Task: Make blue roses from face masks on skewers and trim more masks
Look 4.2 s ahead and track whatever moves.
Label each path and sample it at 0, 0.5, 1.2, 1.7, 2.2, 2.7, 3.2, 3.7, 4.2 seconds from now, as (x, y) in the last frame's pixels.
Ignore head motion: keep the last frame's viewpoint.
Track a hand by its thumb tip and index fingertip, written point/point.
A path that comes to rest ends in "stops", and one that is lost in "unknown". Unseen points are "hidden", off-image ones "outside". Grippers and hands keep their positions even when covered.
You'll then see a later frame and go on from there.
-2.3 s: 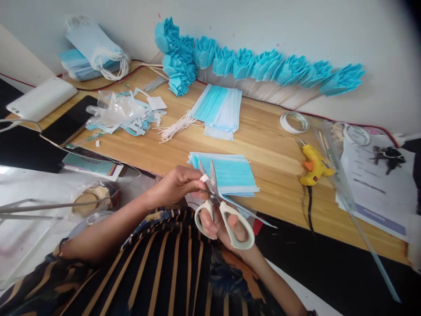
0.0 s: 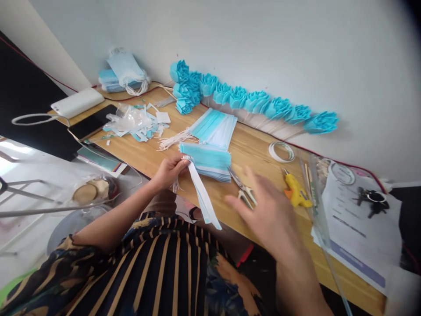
single blue face mask: (204, 195) (219, 187) hidden hidden hidden hidden hidden hidden hidden
stack of trimmed blue masks: (209, 162) (220, 156) (209, 126) stops
bunch of white ear loops: (176, 183) (176, 166) (156, 157) (164, 171) (180, 147) (181, 146) (173, 143) (182, 135) (182, 137)
single white ear loop: hidden hidden hidden hidden hidden hidden (187, 144) (204, 152) (204, 151)
left hand: (191, 160)/(189, 168) (177, 153)/(188, 146) (153, 132)/(164, 132) (171, 144)/(186, 137) (177, 148)/(179, 159) (181, 146)/(182, 157) (177, 140)/(178, 149) (180, 131)/(177, 136) (171, 139)/(180, 126)
right hand: (225, 194)/(237, 166) (219, 159)/(219, 161) (202, 146)/(203, 130) (164, 149)/(170, 157) (192, 135)/(186, 140) (182, 144)/(183, 149) (196, 140)/(195, 143) (213, 144)/(211, 149) (209, 144)/(207, 150)

